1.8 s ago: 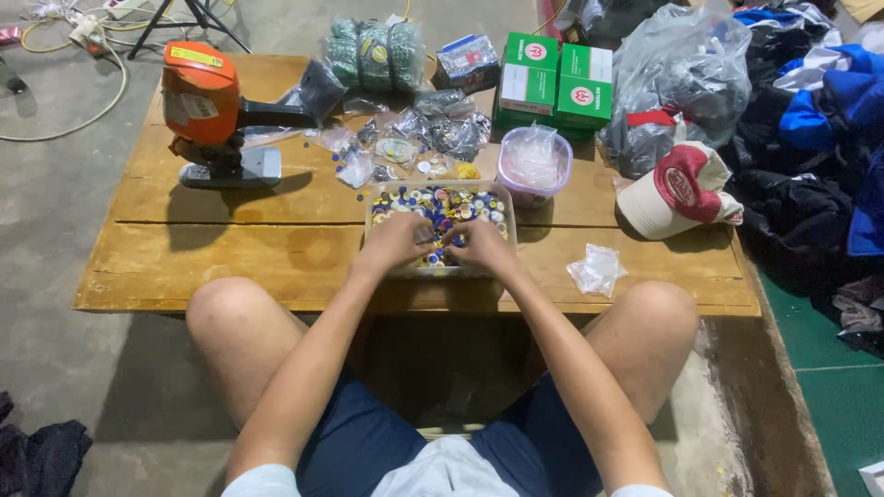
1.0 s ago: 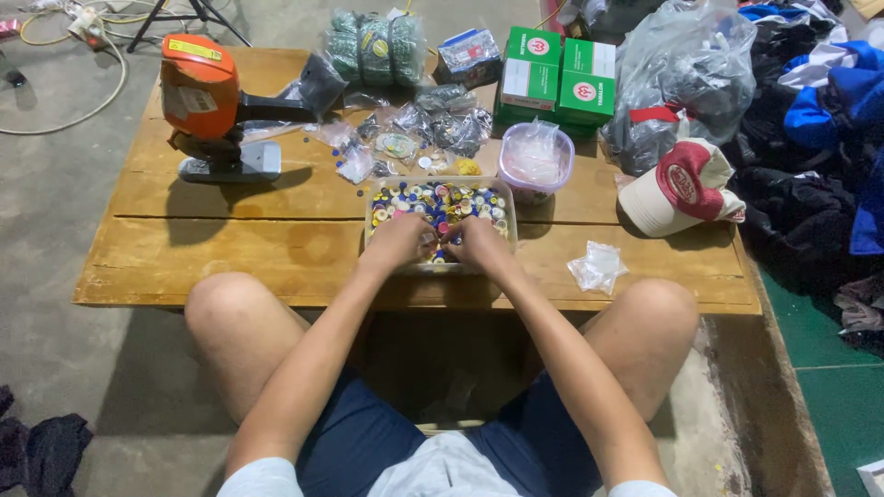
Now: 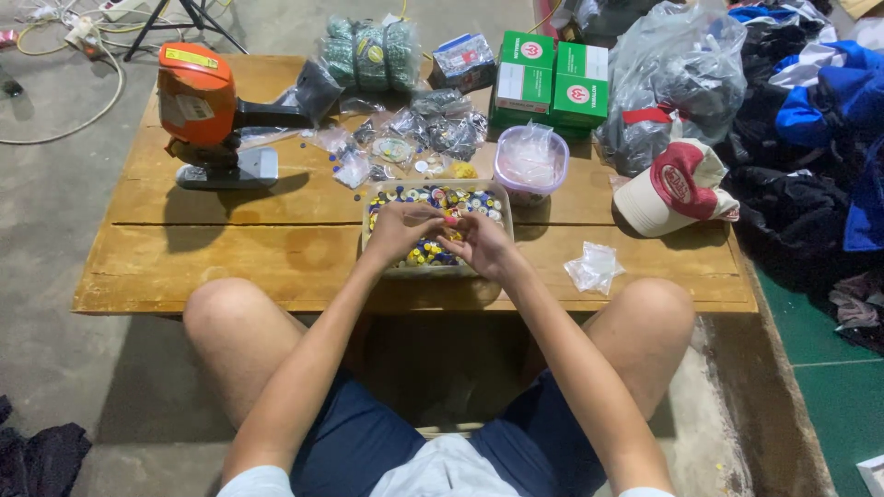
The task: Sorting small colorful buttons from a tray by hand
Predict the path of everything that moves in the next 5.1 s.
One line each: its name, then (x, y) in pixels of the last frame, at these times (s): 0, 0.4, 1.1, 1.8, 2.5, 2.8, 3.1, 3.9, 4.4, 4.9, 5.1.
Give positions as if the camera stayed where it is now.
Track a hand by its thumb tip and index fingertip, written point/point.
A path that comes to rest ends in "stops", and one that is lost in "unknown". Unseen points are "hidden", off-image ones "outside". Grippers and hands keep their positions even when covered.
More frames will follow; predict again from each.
left hand: (448, 226)/(449, 217) (439, 218)/(442, 208) (424, 249)/(423, 235) (432, 244)/(433, 236) (447, 219)/(445, 209) (416, 188)/(426, 204) (439, 215)/(422, 224) (433, 238)/(435, 230) (438, 217)/(439, 213) (444, 217)/(451, 207) (434, 238)/(440, 226)
right hand: (461, 210)/(440, 219) (454, 213)/(444, 216) (474, 210)/(456, 217) (448, 235)/(446, 230) (452, 218)/(444, 216) (462, 204)/(451, 206) (447, 239)/(446, 233) (447, 233)/(449, 233) (469, 203)/(475, 217) (464, 217)/(447, 216) (450, 227)/(445, 225)

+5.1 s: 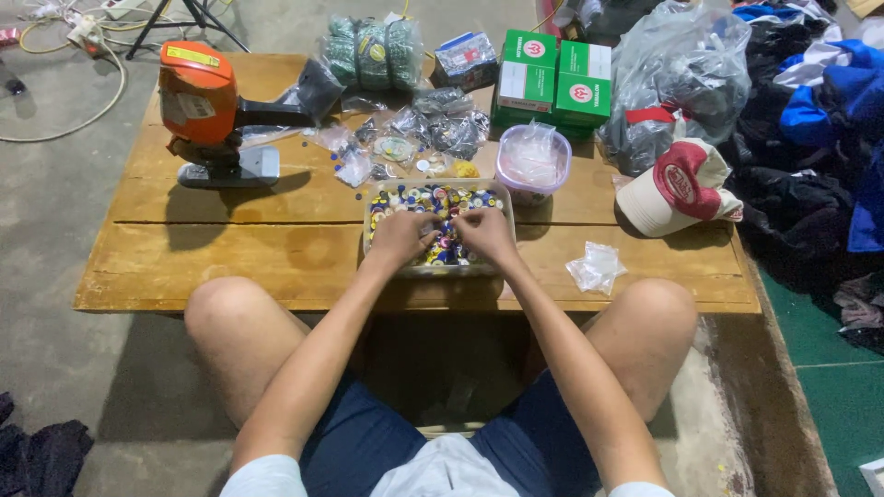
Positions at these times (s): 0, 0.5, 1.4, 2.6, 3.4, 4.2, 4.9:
left hand: (436, 235)/(442, 223) (438, 233)/(441, 223) (436, 233)/(442, 225) (453, 217)/(456, 206) (439, 223)/(449, 227) (454, 241)/(451, 210) (453, 246)/(449, 215)
right hand: (452, 224)/(447, 222) (446, 238)/(445, 235) (453, 228)/(448, 223) (463, 199)/(450, 210) (470, 236)/(481, 248) (471, 217)/(458, 208) (464, 224)/(447, 211)

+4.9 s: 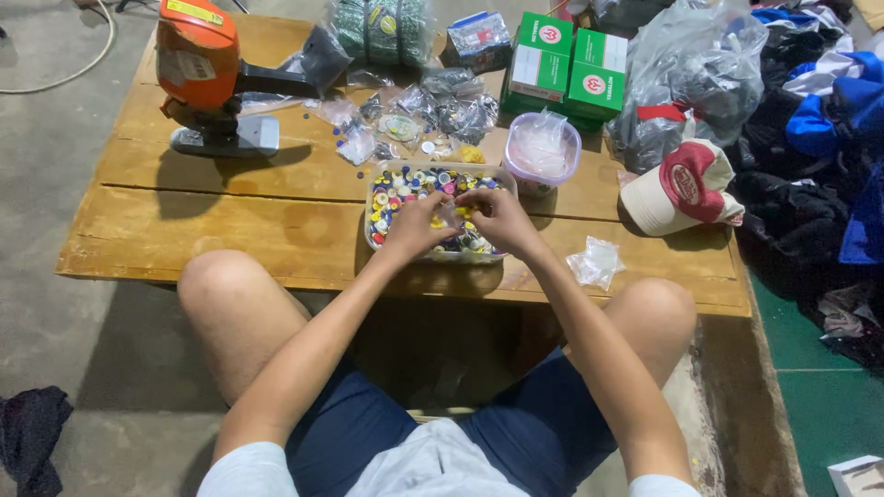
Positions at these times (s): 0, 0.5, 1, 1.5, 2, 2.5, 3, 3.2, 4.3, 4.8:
small clear plastic bag with yellow buttons: (446, 215) (448, 217) (447, 213) (410, 185) hidden hidden hidden hidden hidden (430, 212)
left hand: (457, 235)/(454, 203) (457, 234)/(451, 209) (457, 229)/(457, 205) (430, 177)/(427, 172) (407, 205)/(404, 206) (425, 210)/(421, 209) (431, 194)/(444, 185) (429, 197)/(444, 188) (440, 220)/(436, 206) (441, 223)/(442, 206)
right hand: (471, 214)/(454, 199) (470, 211)/(457, 195) (460, 202)/(455, 189) (471, 219)/(466, 212) (479, 211)/(479, 207) (467, 215)/(459, 218) (472, 214)/(454, 204) (475, 207)/(462, 200) (458, 215)/(453, 211) (449, 219)/(445, 201)

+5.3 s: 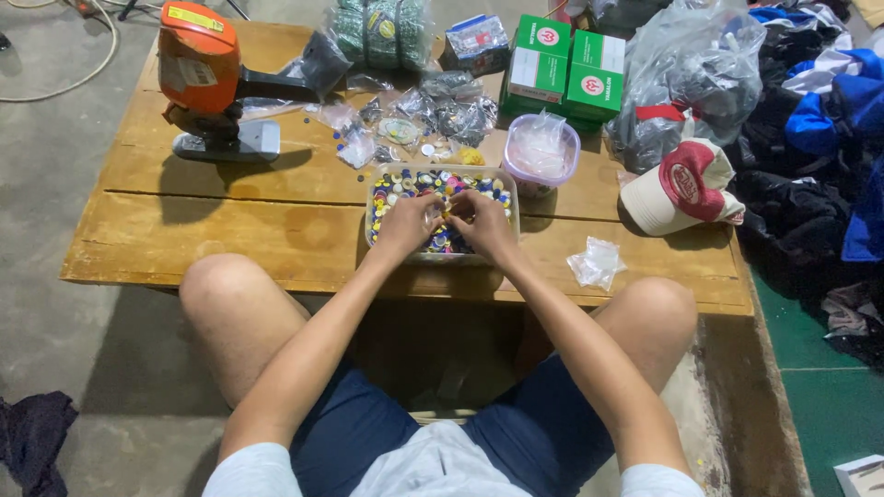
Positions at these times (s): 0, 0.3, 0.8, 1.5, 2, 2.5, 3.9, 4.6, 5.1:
small yellow button: (446, 215) (450, 201) (451, 192) (455, 198) hidden hidden hidden hidden hidden
left hand: (444, 223)/(448, 210) (444, 211)/(446, 199) (447, 220)/(454, 199) (455, 204)/(454, 200) (451, 229)/(459, 191) (444, 219)/(445, 212) (442, 210)/(440, 199) (440, 206)/(440, 196) (449, 208)/(449, 198)
right hand: (447, 222)/(448, 201) (446, 211)/(454, 193) (446, 196)/(452, 181) (454, 199)/(458, 186) (441, 217)/(434, 209) (447, 200)/(447, 192) (454, 212)/(454, 203) (456, 214)/(451, 200) (463, 207)/(458, 197)

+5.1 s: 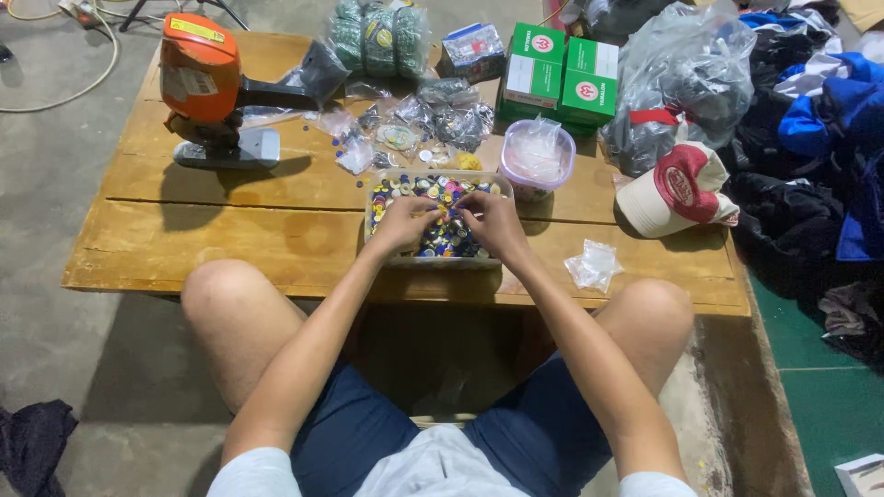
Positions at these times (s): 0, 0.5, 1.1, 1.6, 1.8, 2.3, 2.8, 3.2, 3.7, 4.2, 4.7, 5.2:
left hand: (447, 213)/(447, 203) (447, 216)/(450, 207) (445, 218)/(454, 210) (442, 234)/(450, 215) (441, 235)/(449, 214) (453, 237)/(453, 218) (447, 226)/(448, 206) (439, 203)/(441, 199) (441, 233)/(440, 225) (436, 227)/(434, 216) (435, 239)/(436, 232) (434, 246)/(435, 238)
right hand: (460, 211)/(455, 202) (456, 216)/(447, 204) (445, 216)/(445, 204) (444, 217)/(438, 206) (441, 224)/(436, 214) (452, 220)/(436, 204) (464, 209)/(454, 197) (460, 231)/(456, 227) (457, 225)/(450, 215) (451, 228)/(447, 221) (453, 244)/(448, 234) (454, 236)/(449, 231)

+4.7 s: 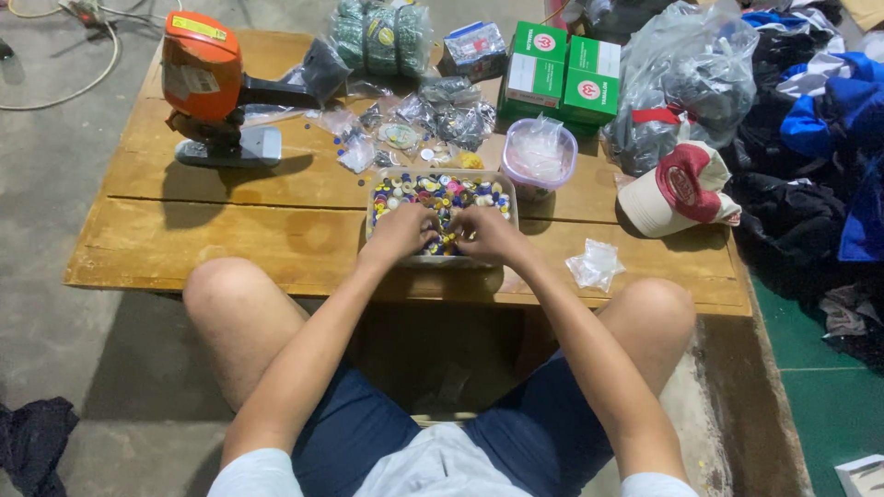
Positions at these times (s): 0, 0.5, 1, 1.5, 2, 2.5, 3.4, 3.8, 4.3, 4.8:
left hand: (436, 239)/(437, 232) (436, 246)/(436, 238) (443, 248)/(450, 240) (446, 236)/(449, 232) (446, 226)/(447, 220) (441, 236)/(441, 226) (444, 214)/(445, 208) (445, 208)/(445, 204) (434, 205)/(439, 199) (449, 232)/(453, 221)
right hand: (455, 244)/(450, 234) (455, 236)/(451, 231) (457, 241)/(453, 235) (458, 240)/(452, 238) (454, 226)/(449, 220) (454, 229)/(451, 222) (457, 216)/(448, 204) (448, 218)/(446, 204) (465, 215)/(451, 196) (448, 226)/(442, 201)

